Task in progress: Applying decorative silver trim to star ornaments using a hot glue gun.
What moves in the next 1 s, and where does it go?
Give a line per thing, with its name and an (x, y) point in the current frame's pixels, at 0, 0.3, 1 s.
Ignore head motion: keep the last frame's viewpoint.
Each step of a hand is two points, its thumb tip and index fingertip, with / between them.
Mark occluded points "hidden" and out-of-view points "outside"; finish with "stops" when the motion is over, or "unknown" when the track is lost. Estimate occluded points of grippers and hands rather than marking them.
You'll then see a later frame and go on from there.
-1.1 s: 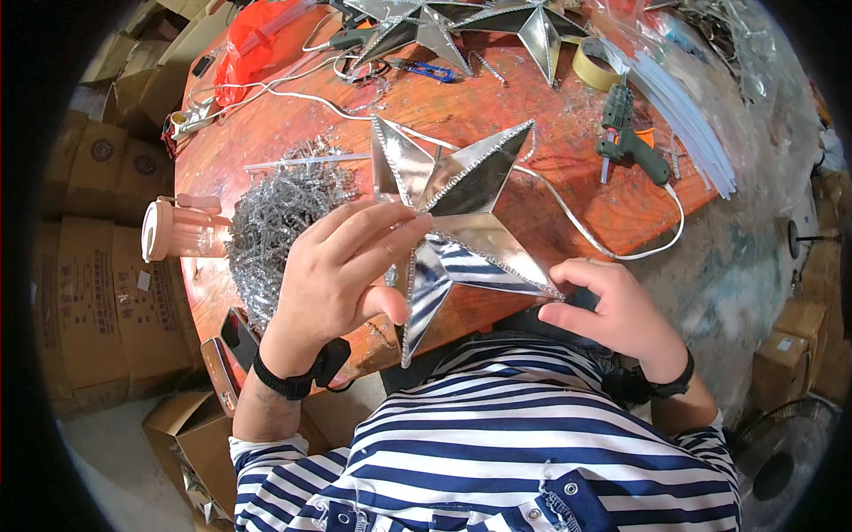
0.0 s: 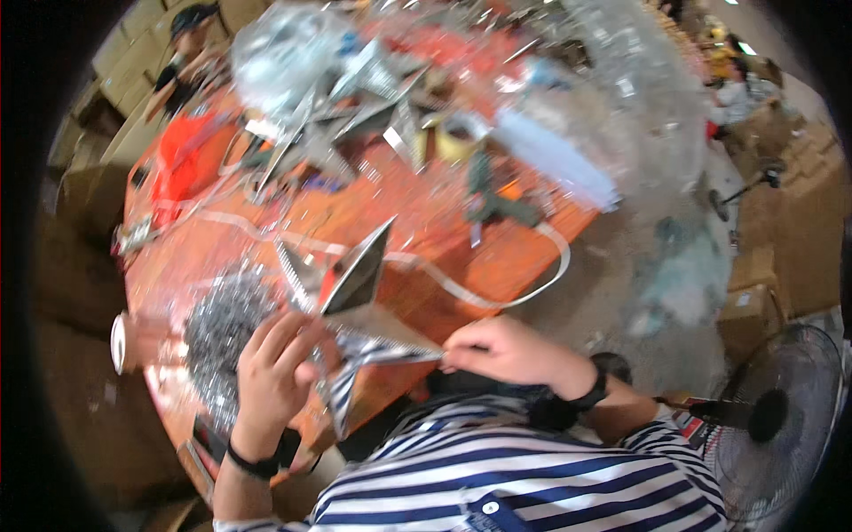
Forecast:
left hand: (333, 369)/(317, 326) (314, 361)/(312, 331) (215, 371)/(222, 371)
right hand: (452, 361)/(447, 360) (424, 358)/(416, 292) (435, 321)/(428, 283)

